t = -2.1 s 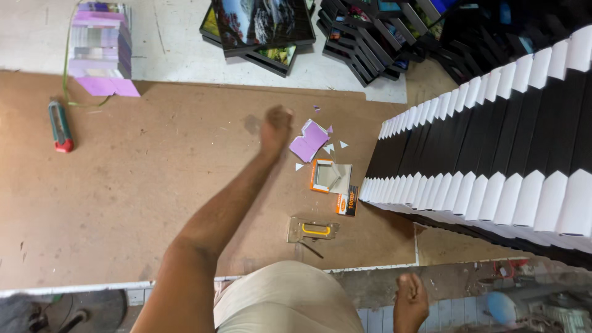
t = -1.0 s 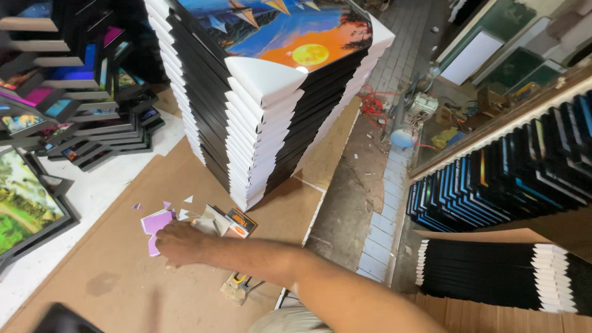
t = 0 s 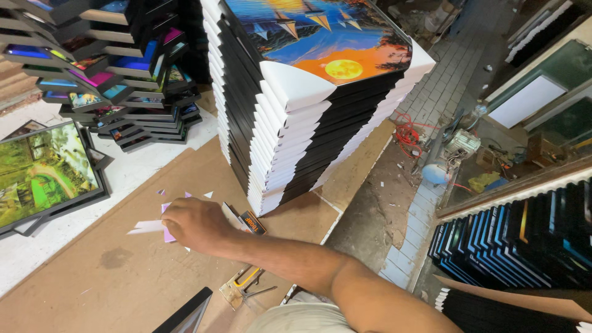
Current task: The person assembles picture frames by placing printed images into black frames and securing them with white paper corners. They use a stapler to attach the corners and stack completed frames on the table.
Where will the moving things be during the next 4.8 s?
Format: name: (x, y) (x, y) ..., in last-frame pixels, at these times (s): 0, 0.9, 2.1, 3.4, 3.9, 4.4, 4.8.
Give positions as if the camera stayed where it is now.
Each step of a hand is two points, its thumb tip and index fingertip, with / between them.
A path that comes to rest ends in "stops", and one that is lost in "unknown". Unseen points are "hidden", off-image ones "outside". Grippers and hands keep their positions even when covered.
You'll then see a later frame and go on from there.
black picture frame with waterfall print: (190, 316) outside outside outside outside outside outside
metal staple gun with yellow handle: (242, 284) (242, 284) (221, 284) (212, 306) (221, 287) stops
white paper corner: (153, 227) (159, 304) outside (211, 299) outside (175, 313) outside
white paper corner: hidden hidden hidden hidden (188, 199) (167, 204) (159, 315)
left hand: (112, 309)/(91, 300) (154, 325)/(114, 315) outside (218, 323)/(202, 307) outside outside outside
right hand: (169, 224)/(171, 222) (193, 283)/(189, 274) (221, 271)/(223, 257) (226, 306)/(241, 287) (197, 216)/(198, 201) (187, 203)/(190, 201) (177, 315)/(172, 299)

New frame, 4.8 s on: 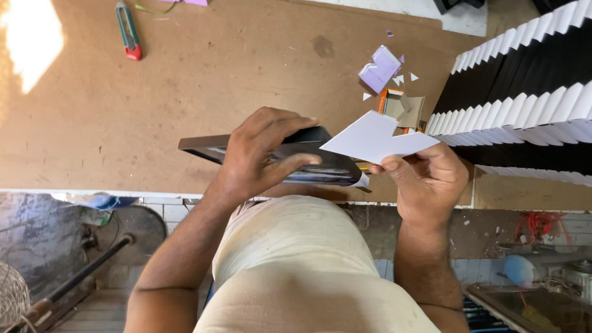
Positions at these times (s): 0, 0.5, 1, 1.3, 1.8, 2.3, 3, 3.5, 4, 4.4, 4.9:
black picture frame with waterfall print: (278, 162) (270, 157) (272, 153) (282, 143) (257, 113) (256, 115) (262, 116) (244, 136) (254, 145) (241, 152) (256, 160)
metal staple gun with yellow handle: (365, 168) (365, 168) (365, 168) (357, 170) (347, 171) (329, 163) (356, 164) (368, 169) stops
white paper corner: (364, 182) hidden hidden hidden (292, 65) (296, 65) (301, 68) (277, 76) hidden hidden hidden
white paper corner: (375, 139) (331, 146) (325, 163) (310, 130) (313, 148) (315, 149) (317, 152) (325, 149) (342, 146) hidden hidden
white paper corner: hidden hidden hidden hidden hidden hidden hidden (391, 52) (366, 103) (294, 135) (300, 164)
left hand: (313, 166)/(307, 124) (313, 150)/(300, 131) (320, 175)/(321, 140) (300, 146)/(305, 121) (314, 162)/(311, 154) (316, 164)/(311, 156) (256, 183)/(242, 167) (210, 201)/(209, 190) (290, 144)/(278, 103) (291, 142)/(261, 107) (297, 178)/(290, 145)
right hand: (386, 155)/(397, 141) (344, 160)/(353, 147) (326, 146)/(322, 163) (347, 137)/(353, 145) (347, 183)/(355, 177) (323, 170)/(338, 173) (356, 148)/(370, 152) (387, 69)/(389, 67) (376, 118)/(383, 108) (320, 144)/(328, 129) (306, 146)/(304, 156)

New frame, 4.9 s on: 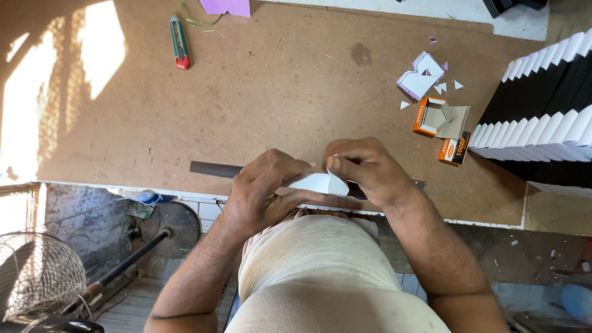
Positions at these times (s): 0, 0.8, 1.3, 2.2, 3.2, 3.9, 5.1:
black picture frame with waterfall print: (278, 180) (275, 133) (273, 132) (269, 147) (284, 160) (287, 161) (266, 147)
metal staple gun with yellow handle: (386, 184) (380, 182) (347, 170) (382, 177) stops
white paper corner: hidden (224, 109) (223, 108) (219, 122) (208, 168) (213, 166) (187, 140)
white paper corner: hidden (304, 80) (305, 79) (299, 94) hidden hidden hidden
white paper corner: (319, 184) (335, 156) (336, 157) (327, 174) (361, 149) (368, 155) (344, 150)
notched paper with purple printed side: hidden hidden hidden (414, 78) (362, 172) (325, 179) (419, 81)
left hand: (316, 198)/(309, 166) (337, 170)/(333, 165) (337, 173)/(331, 163) (249, 207)/(247, 198) (324, 186)/(317, 148) (325, 166)/(324, 166) (269, 147)/(262, 123)
right hand: (325, 167)/(324, 176) (379, 201)/(388, 189) (345, 179)/(360, 180) (403, 100)/(417, 93) (402, 171)/(397, 166) (337, 202)/(338, 192) (427, 90)/(428, 90)

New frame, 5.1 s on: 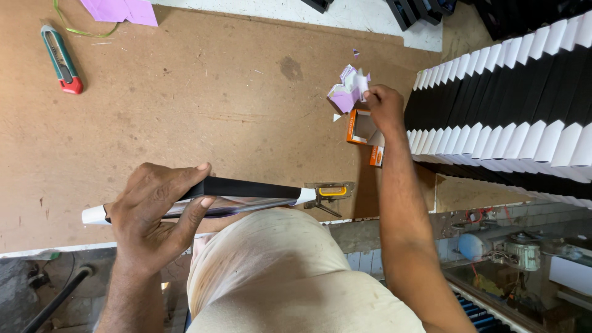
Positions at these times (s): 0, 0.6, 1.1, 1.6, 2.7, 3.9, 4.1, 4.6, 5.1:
black picture frame with waterfall print: (213, 201) (230, 201) (223, 200) (216, 188) (210, 183) (228, 204) (241, 206) (245, 220) (246, 223)
white paper corner: (95, 216) (119, 220) (110, 225) (99, 209) hidden (108, 229) (128, 224) (142, 235) (153, 237)
white paper corner: (307, 195) (319, 198) (321, 193) (308, 174) (302, 172) (324, 202) (330, 208) hidden hidden
white paper corner: hidden hidden hidden hidden (356, 86) (354, 78) (359, 108) (289, 184) (294, 205)
notched white and lilac paper: hidden (334, 150) (384, 72) (389, 83) (386, 91) (384, 85) stops
left hand: (216, 198)/(205, 172) (257, 204)/(237, 170) (232, 199)/(208, 174) (207, 183)/(178, 162) (187, 173)/(156, 157) (230, 195)/(218, 173) (266, 192)/(257, 168) (285, 200)/(268, 164) (286, 228)/(276, 208)
right hand: (366, 95)/(367, 94) (364, 167)/(364, 157) (378, 96)/(379, 93) (352, 101)/(360, 93) (376, 107)/(390, 101) (369, 90)/(373, 90) (377, 139)/(373, 130) (313, 192)/(320, 179) (306, 210)/(307, 196)

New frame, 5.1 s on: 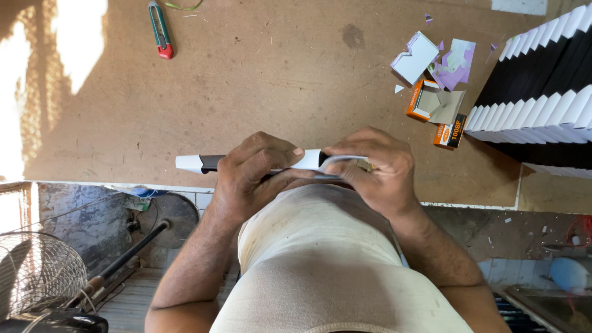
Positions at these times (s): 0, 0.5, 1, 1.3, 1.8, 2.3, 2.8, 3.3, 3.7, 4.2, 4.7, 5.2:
black picture frame with waterfall print: (268, 166) (278, 156) (272, 106) (274, 109) (270, 108) (321, 112) outside outside outside hidden hidden hidden
metal staple gun with yellow handle: hidden hidden (364, 163) (352, 162) (342, 159) (395, 176) (426, 139) stops
white paper corner: (189, 164) (194, 157) (243, 163) (246, 166) (243, 166) (348, 170) outside outside outside hidden hidden hidden
white paper corner: (319, 160) (314, 140) (331, 139) (334, 145) (330, 145) (476, 181) outside outside outside hidden hidden hidden
left hand: (306, 177)/(297, 156) (311, 157)/(311, 128) (332, 153)/(328, 145) (332, 159)/(328, 148) (329, 158)/(326, 148) (297, 148)/(290, 137) unknown
right hand: (329, 163)/(332, 151) (352, 131)/(355, 138) (364, 185)/(374, 170) (348, 166)/(364, 170) (336, 164)/(353, 168) (398, 171)/(431, 147) outside outside outside outside (455, 81)/(471, 74) (507, 41)/(509, 40)

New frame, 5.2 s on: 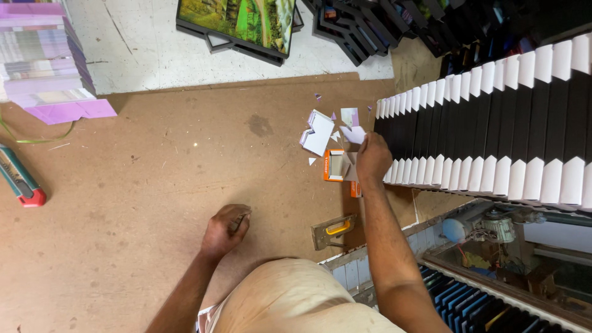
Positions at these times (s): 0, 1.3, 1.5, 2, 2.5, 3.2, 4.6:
notched paper with purple printed side: (353, 134) outside outside (401, 323) (368, 290) (273, 282) outside
notched white and lilac paper: (350, 117) (350, 117) (350, 117) (350, 117) (350, 117) (333, 129) hidden
left hand: (247, 218)/(248, 211) outside/(381, 312) outside/(383, 309) (396, 327)/(382, 301) (343, 310)/(354, 298) (268, 247)/(276, 263) (401, 311)/(404, 301)
right hand: (367, 136)/(368, 134) outside outside outside (473, 316)/(489, 281) (330, 147)/(348, 142) (443, 314)/(452, 295)

